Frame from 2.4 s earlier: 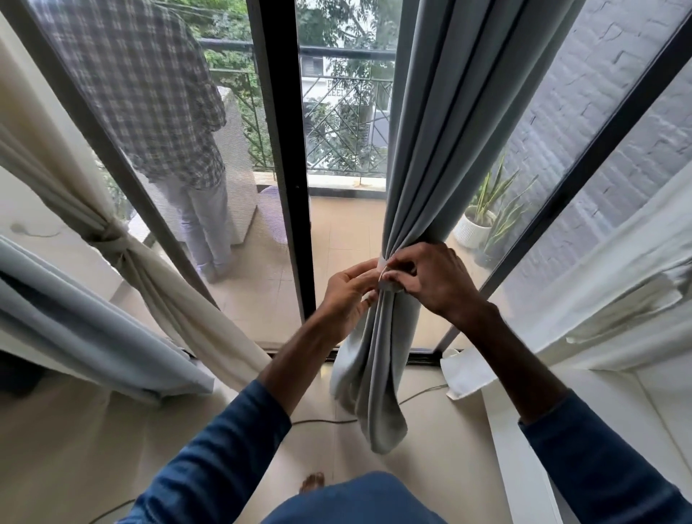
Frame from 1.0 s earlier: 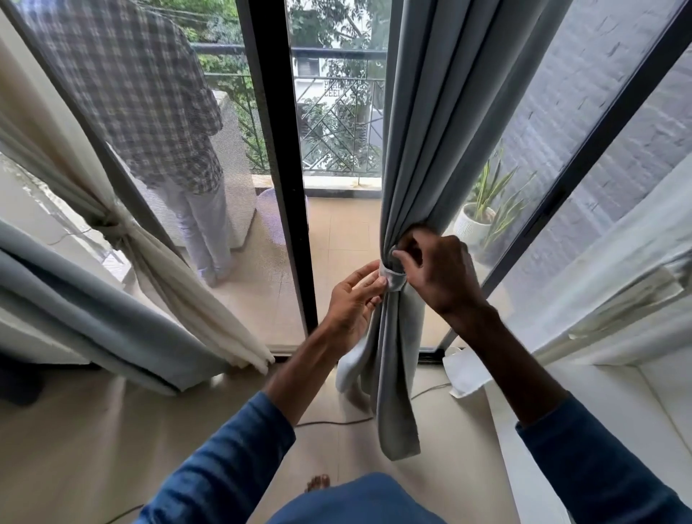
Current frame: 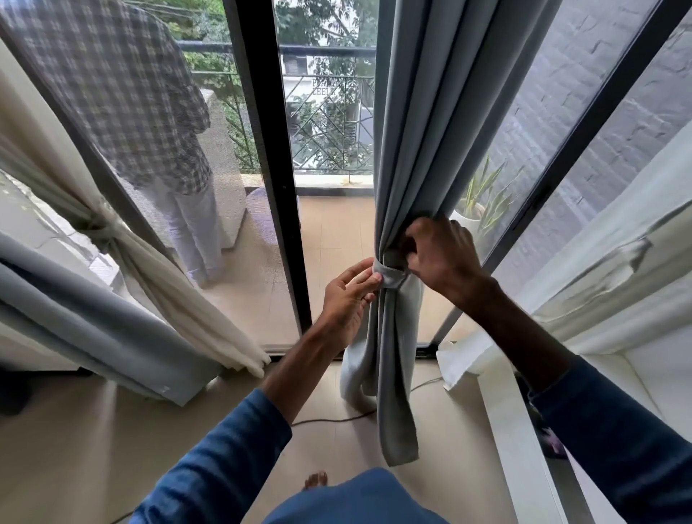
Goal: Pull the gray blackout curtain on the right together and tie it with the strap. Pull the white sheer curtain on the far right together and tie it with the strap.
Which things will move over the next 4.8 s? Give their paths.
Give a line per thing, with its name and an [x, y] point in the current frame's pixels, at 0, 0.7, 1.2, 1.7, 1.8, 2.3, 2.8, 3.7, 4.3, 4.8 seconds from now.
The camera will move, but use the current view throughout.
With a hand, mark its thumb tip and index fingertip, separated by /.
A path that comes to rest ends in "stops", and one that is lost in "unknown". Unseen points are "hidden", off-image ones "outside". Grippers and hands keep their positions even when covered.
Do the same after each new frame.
gray blackout curtain: [424, 173] [436, 184] [435, 180] [434, 174] [430, 174] [419, 173] [426, 175] [428, 177] hidden hidden
gray curtain strap: [390, 274] [395, 283] [405, 264] [415, 258] [411, 255] [396, 263] [405, 273] [414, 255] stops
left hand: [382, 281]/[378, 265] [404, 295]/[387, 272] [411, 259]/[411, 244] [415, 259]/[410, 250] [409, 258]/[406, 246] [400, 264]/[399, 243] [408, 260]/[400, 247] [404, 247]/[389, 227] [491, 263]/[495, 255] [681, 203]/[671, 194]
right hand: [411, 250]/[408, 239] [403, 279]/[406, 281] [416, 260]/[405, 249] [432, 250]/[432, 235] [429, 248]/[431, 232] [405, 239]/[410, 255] [411, 249]/[409, 261] [439, 239]/[430, 225] [532, 267]/[521, 252] outside

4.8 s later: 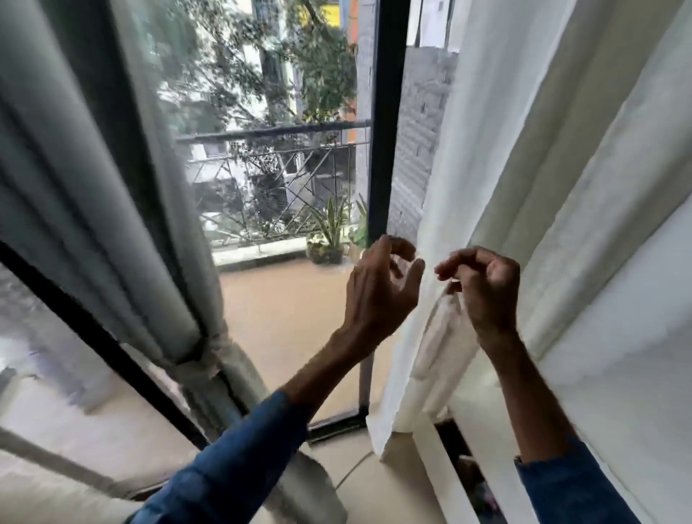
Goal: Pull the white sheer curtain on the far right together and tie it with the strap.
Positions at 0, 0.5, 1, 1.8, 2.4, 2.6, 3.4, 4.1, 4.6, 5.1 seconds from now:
white sheer curtain: [519, 194] [519, 194] outside outside outside outside outside outside outside outside
left hand: [420, 260]/[410, 253] [480, 193]/[470, 172] outside unknown
right hand: [460, 274]/[441, 266] [517, 191]/[536, 180] outside unknown

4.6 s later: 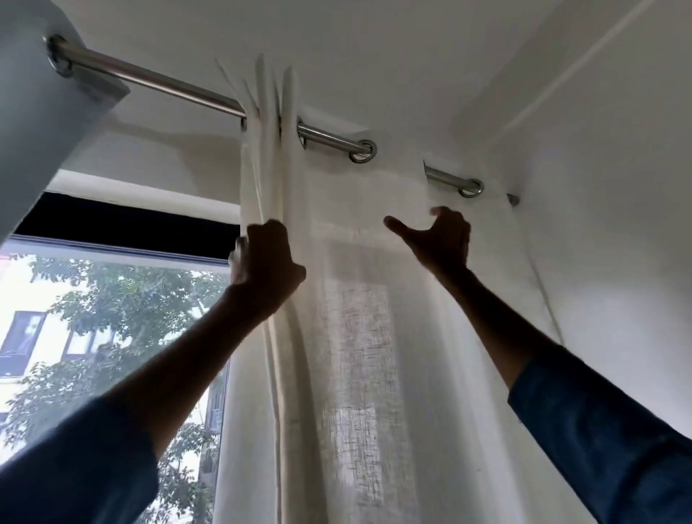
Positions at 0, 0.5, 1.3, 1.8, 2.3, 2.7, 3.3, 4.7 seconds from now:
white sheer curtain: [368, 389] [357, 387] [337, 411] [341, 426] [342, 407] [284, 420] [285, 512] outside
left hand: [286, 268]/[280, 251] [283, 255]/[274, 253] [271, 266]/[288, 231] [281, 251]/[276, 238] [278, 265]/[278, 234] [285, 252]/[274, 209] [289, 386]/[283, 350] outside
right hand: [386, 221]/[427, 223] [359, 230]/[371, 245] [313, 264]/[309, 264] [322, 271]/[317, 269] [392, 257]/[401, 270] [291, 250]/[303, 256] [287, 391]/[316, 339] outside

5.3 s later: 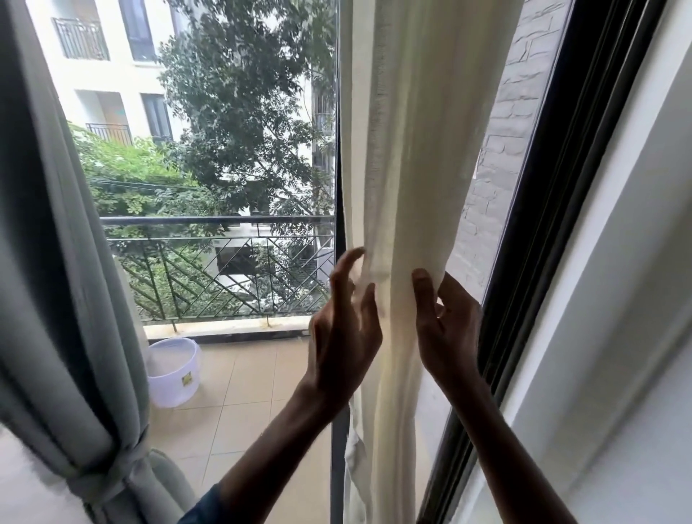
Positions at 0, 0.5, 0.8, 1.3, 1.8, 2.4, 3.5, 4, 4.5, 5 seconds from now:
white sheer curtain: [402, 232] [393, 242] [390, 240] [387, 244] [337, 233] [335, 243] [378, 324] [378, 332] [381, 341] [381, 340]
white curtain strap: [356, 465] [356, 465] [356, 465] [356, 465] [356, 465] [356, 465] [356, 465] [356, 465] [356, 465] [328, 508]
left hand: [369, 286]/[353, 252] [380, 286]/[380, 278] [405, 288]/[392, 274] [355, 298]/[340, 267] [334, 285]/[319, 271] [291, 297]/[290, 273] [364, 384]/[353, 354] [384, 416]/[369, 434] [384, 504]/[357, 478] [355, 478]/[364, 481]
right hand: [424, 271]/[416, 299] [422, 282]/[401, 309] [400, 292]/[387, 284] [406, 295]/[405, 296] [300, 320]/[303, 308] [327, 310]/[331, 310] [344, 449]/[357, 415] [364, 469]/[362, 442] [367, 439]/[370, 438] [374, 430]/[374, 425]

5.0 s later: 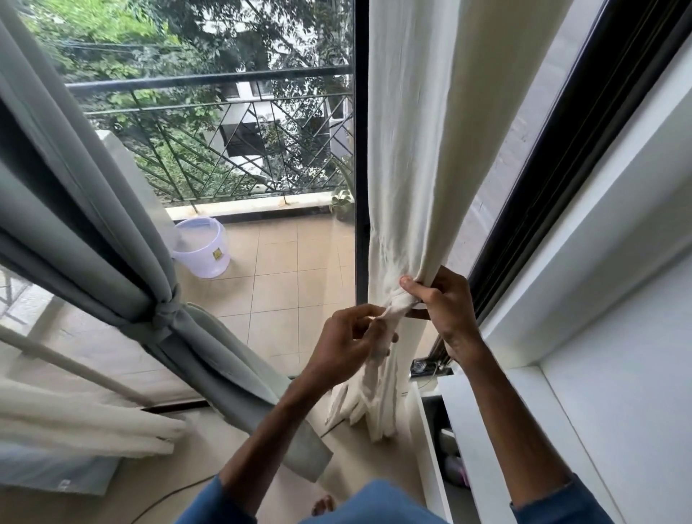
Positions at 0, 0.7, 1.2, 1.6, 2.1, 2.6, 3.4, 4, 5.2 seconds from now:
white sheer curtain: [413, 189] [407, 190] [412, 187] [419, 181] [393, 183] [412, 179] [392, 178] [401, 187] [420, 207]
white curtain strap: [385, 321] [389, 302] [413, 302] [397, 334] [421, 293] [415, 265] [385, 299] [385, 289] [373, 305]
left hand: [385, 320]/[393, 322] [388, 286]/[385, 287] [391, 276]/[389, 292] [398, 254]/[390, 257] [365, 254]/[360, 262] [380, 286]/[372, 285] [377, 271]/[347, 266] [381, 280]/[358, 300] [360, 311]/[359, 305]
right hand: [404, 281]/[403, 277] [391, 283]/[394, 278] [402, 282]/[411, 284] [386, 301]/[396, 292] [438, 302]/[432, 310] [420, 257]/[419, 255] [382, 275]/[368, 268] [371, 295]/[371, 275] [381, 299]/[386, 289]

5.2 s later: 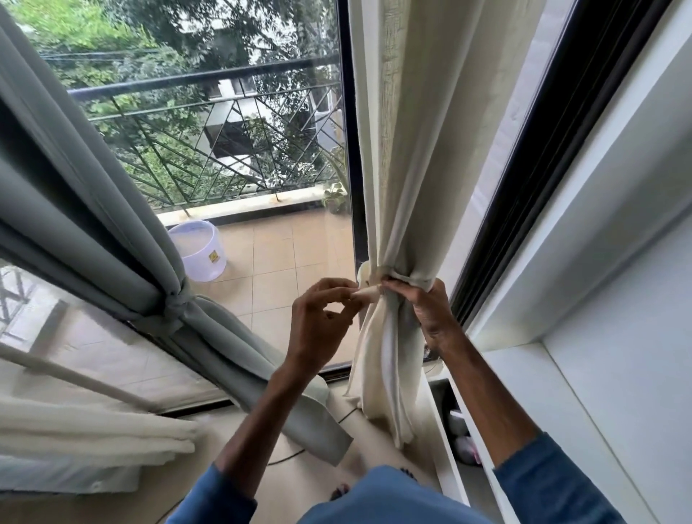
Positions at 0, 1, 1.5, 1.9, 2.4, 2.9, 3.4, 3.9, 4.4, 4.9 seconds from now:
white sheer curtain: [416, 189] [413, 185] [415, 184] [416, 179] [412, 175] [407, 171] [409, 167] [408, 168] [403, 162] [404, 168]
white curtain strap: [378, 287] [394, 281] [396, 285] [396, 282] [399, 276] [399, 266] [398, 263] [394, 272] [383, 261] [383, 272]
left hand: [364, 297]/[362, 292] [379, 284]/[382, 274] [383, 281]/[374, 279] [385, 281]/[369, 275] [381, 276]/[360, 294] [389, 268]/[379, 263] [394, 274]/[392, 248] [406, 279]/[379, 242] [384, 265]/[370, 244] [395, 279]/[368, 253]
right hand: [384, 284]/[388, 274] [381, 284]/[384, 275] [387, 290]/[389, 274] [387, 289]/[388, 266] [387, 289]/[387, 264] [394, 288]/[407, 258] [411, 269]/[417, 238] [402, 281]/[399, 265] [382, 265]/[382, 259] [398, 275]/[393, 257]

